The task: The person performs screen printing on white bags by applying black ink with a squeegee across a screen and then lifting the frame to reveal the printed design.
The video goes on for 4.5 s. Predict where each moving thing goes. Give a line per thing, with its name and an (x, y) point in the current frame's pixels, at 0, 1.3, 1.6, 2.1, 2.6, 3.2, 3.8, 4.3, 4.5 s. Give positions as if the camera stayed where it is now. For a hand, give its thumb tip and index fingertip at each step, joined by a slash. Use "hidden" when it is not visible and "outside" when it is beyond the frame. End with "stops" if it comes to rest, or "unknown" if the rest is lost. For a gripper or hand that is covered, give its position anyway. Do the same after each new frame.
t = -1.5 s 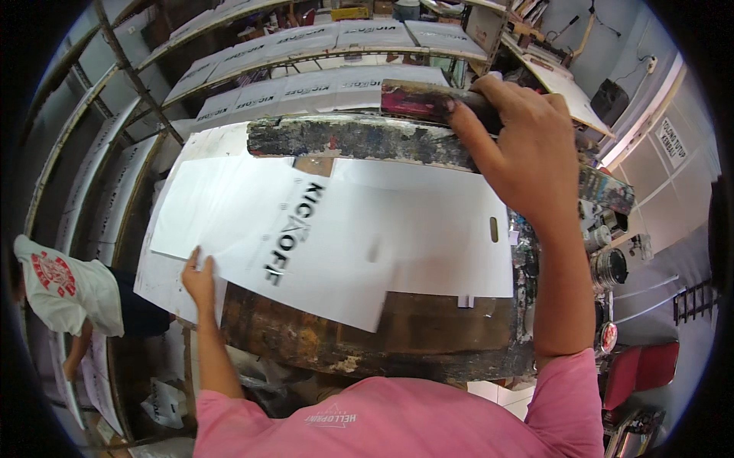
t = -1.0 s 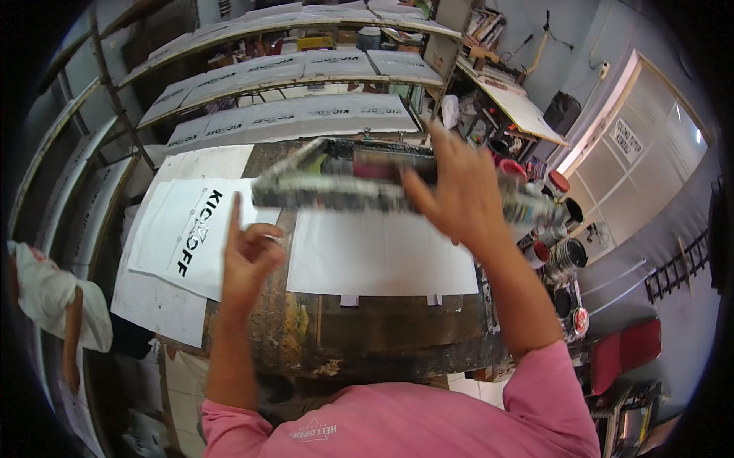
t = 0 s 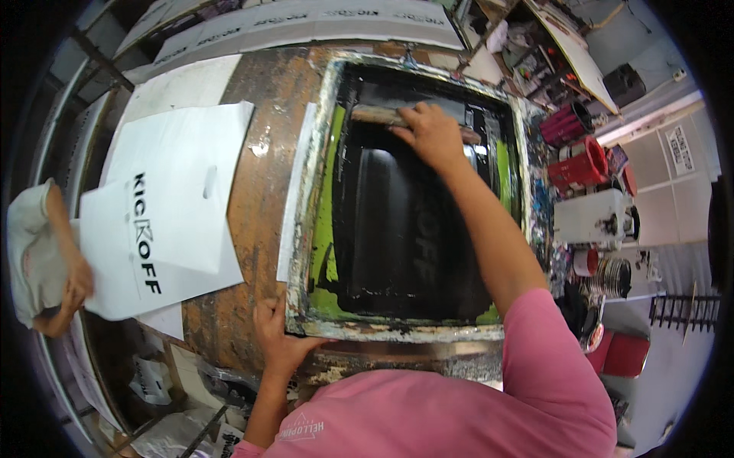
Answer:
ink-stained screen printing frame: (411, 200) (533, 200) (596, 94) (614, 192) (537, 194) (560, 149) (563, 187) (497, 235) (454, 220)
wooden squeegee: (415, 124) (587, 112) hidden (669, 117) (602, 128) (621, 90) (617, 115) (516, 266) (442, 304)
white plastic bag: (416, 214) (416, 214) (416, 214) (416, 214) (416, 214) (422, 230) (248, 231) (157, 419) (157, 419)
left hand: (331, 337)/(290, 292) (363, 301)/(310, 251) (366, 308)/(310, 256) (364, 297)/(303, 249) (356, 283)/(295, 242) (366, 231)/(328, 193) (141, 255)/(129, 242) (287, 314)/(184, 210) (328, 323)/(275, 261)
right hand: (395, 133)/(402, 115) (601, 141)/(606, 127) unknown

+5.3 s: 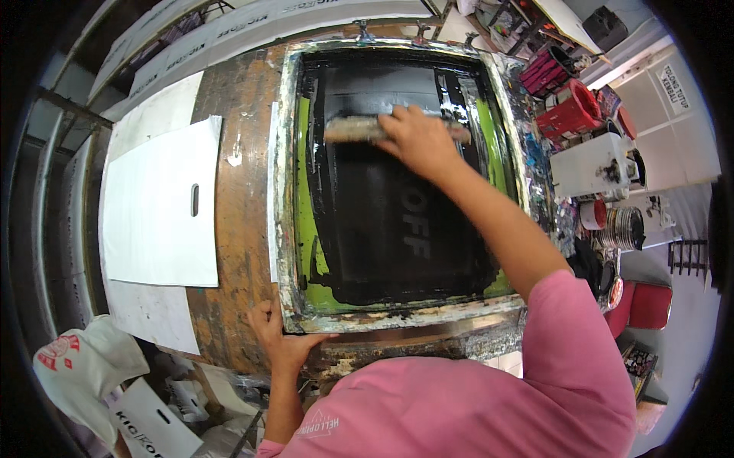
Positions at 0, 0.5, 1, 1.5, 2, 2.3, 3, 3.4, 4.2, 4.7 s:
ink-stained screen printing frame: (399, 183) (406, 175) (479, 179) (608, 156) (554, 136) (540, 160) (407, 180) (403, 176) (405, 183) (435, 211)
wooden squeegee: (398, 129) (419, 229) (536, 222) (653, 42) (607, 43) (616, 82) (427, 223) (394, 66) (423, 282) (472, 266)
white plastic bag: (425, 382) (425, 382) (425, 382) (425, 382) (375, 216) (270, 226) (190, 249) stops
left hand: (333, 335)/(285, 303) (326, 320)/(276, 287) (313, 290)/(208, 242) (355, 285)/(298, 248) (233, 263)/(208, 249) (179, 284)/(159, 274) (330, 324)/(284, 282) (332, 327)/(280, 289) (329, 317)/(280, 288) (294, 310)/(222, 261)
right hand: (379, 144)/(384, 121) (399, 240)/(407, 221) (474, 251)/(525, 190) unknown

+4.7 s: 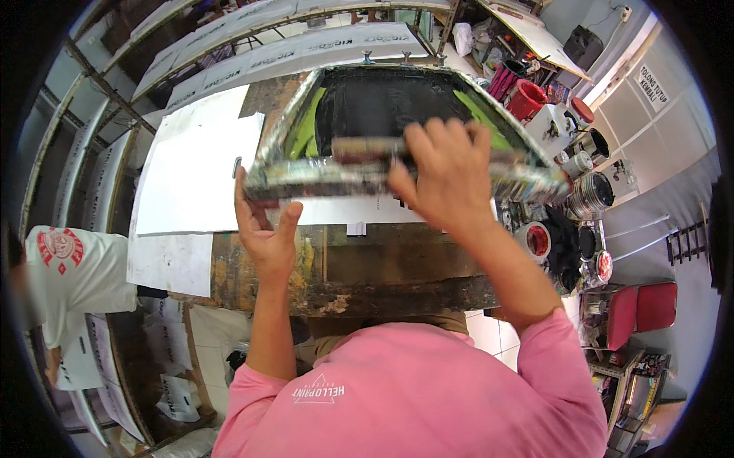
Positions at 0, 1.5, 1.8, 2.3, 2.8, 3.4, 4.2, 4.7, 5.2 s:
ink-stained screen printing frame: (396, 128) (398, 67) (393, 118) (397, 162) (394, 170) (401, 149) (401, 46) (422, 30) (406, 70)
wooden squeegee: (419, 151) (421, 31) (422, 144) (401, 233) (384, 111) (418, 224) (420, 14) (430, 5) (432, 43)
white plastic bag: (373, 210) (229, 198) (216, 199) (216, 199) (216, 199) (216, 199) hidden hidden hidden
white plastic bag: hidden (393, 146) (393, 146) hidden hidden hidden (396, 161) (355, 168) (218, 182)
left hand: (308, 210)/(262, 180) (183, 224)/(156, 223) (286, 204)/(243, 152) (327, 276)/(293, 241) (328, 287)/(290, 251) (324, 252)/(282, 221) (362, 232)/(320, 202) (252, 199)/(237, 189) (216, 182)/(185, 158)
right hand: (395, 166)/(413, 145) (392, 35)/(418, 9) (395, 156)/(415, 90) (381, 248)/(383, 222) (364, 122)/(372, 110) (395, 230)/(406, 213) outside/(428, 22) outside/(432, 20) (392, 37)/(428, 10)

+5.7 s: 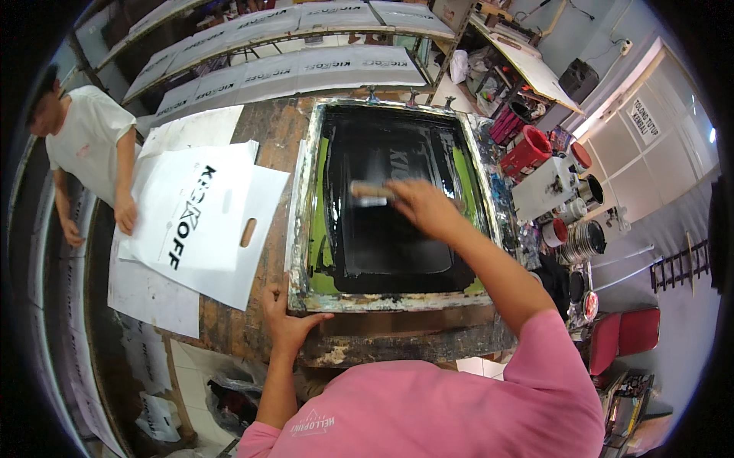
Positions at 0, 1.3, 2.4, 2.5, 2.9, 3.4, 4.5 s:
ink-stained screen printing frame: (392, 200) (399, 206) (437, 129) (440, 130) (443, 142) (436, 133) (402, 197)
wooden squeegee: (407, 197) (405, 280) (451, 89) (454, 90) (454, 104) (453, 96) (416, 270)
white plastic bag: (400, 215) (400, 215) (400, 215) (400, 215) (400, 217) (384, 200) (219, 226)
left hand: (329, 315)/(294, 284) (322, 307)/(291, 278) (358, 291)/(309, 256) (356, 290)/(307, 257) (366, 283)/(315, 250) (313, 237)/(273, 220) (330, 301)/(288, 254)
right hand: (395, 205)/(388, 185) (381, 292)/(390, 271) (421, 71)/(457, 100) (425, 70)/(459, 98) (409, 97)/(436, 97) (412, 89)/(440, 83) (392, 283)/(400, 260)

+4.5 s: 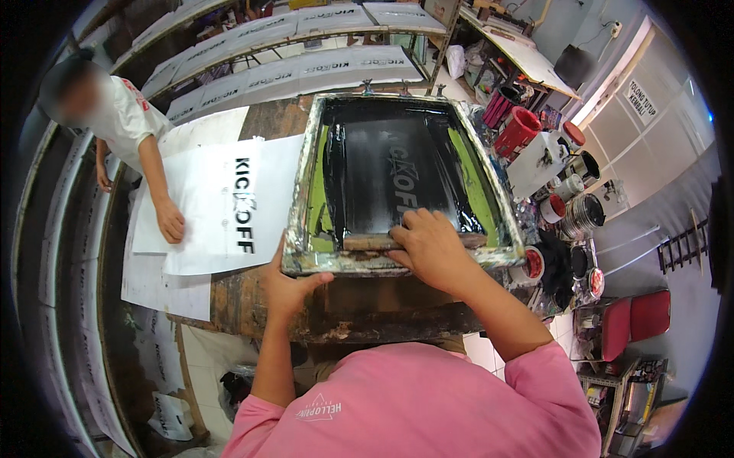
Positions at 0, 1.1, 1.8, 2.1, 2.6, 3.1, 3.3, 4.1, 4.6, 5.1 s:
ink-stained screen printing frame: (396, 174) (389, 184) (399, 144) (408, 110) (408, 75) (419, 73) (427, 85) (392, 76) (402, 168) (391, 189)
wooden squeegee: (413, 242) (388, 130) (423, 145) (429, 74) (421, 46) (427, 42) (440, 57) (420, 42) (414, 216) (386, 110)
white plastic bag: (396, 224) (396, 224) (396, 224) (396, 224) (398, 178) (406, 179) (392, 172) (227, 229) (174, 412) (174, 412)
left hand: (333, 275)/(294, 234) (337, 302)/(295, 258) (311, 214)/(246, 183) (313, 236)/(283, 220) (300, 238)/(292, 233) (300, 172)/(295, 181) (271, 193)/(273, 199) (138, 241)/(124, 256) (328, 263)/(297, 223) (337, 305)/(300, 269)
right hand: (391, 255)/(397, 233) (365, 135)/(376, 128) (401, 157)/(420, 139) (406, 74)/(423, 64) (404, 33)/(439, 65) (403, 26)/(431, 48) (403, 23)/(425, 40) (403, 27)/(430, 53) (411, 230)/(405, 203) (375, 115)/(371, 106)

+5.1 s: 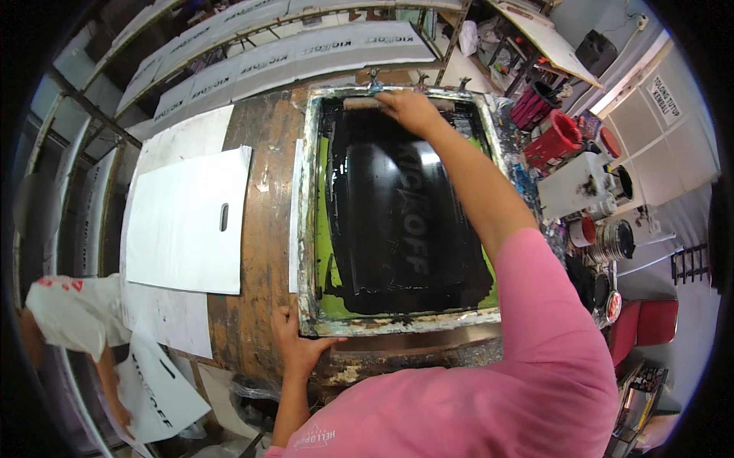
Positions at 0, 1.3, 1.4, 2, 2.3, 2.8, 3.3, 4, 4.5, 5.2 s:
ink-stained screen printing frame: (404, 206) (413, 214) (423, 222) (450, 182) (468, 134) (442, 173) (436, 216) (405, 210) (403, 206) (431, 214)
wooden squeegee: (397, 104) (416, 300) (424, 306) (460, 119) (463, 112) (467, 101) (436, 212) (408, 256) (398, 135) (458, 267)
white plastic bag: hidden hidden hidden (405, 221) (416, 214) (309, 242) (181, 297) stops
left hand: (344, 339)/(302, 302) (337, 323)/(301, 296) (330, 320)/(288, 287) (372, 307)/(319, 272) (348, 251)/(314, 228) (208, 291)/(196, 280) (263, 310)/(210, 236) (341, 339)/(298, 302) (344, 340)/(300, 303) (300, 307)/(240, 261)
right hand: (383, 111)/(379, 100) (393, 319)/(402, 295) (396, 317)/(409, 296) (417, 100)/(490, 121) (408, 33)/(493, 93) (437, 81)/(492, 114) (402, 230)/(444, 139) (393, 275)/(391, 243) (374, 143)/(385, 131) (422, 280)/(446, 248)

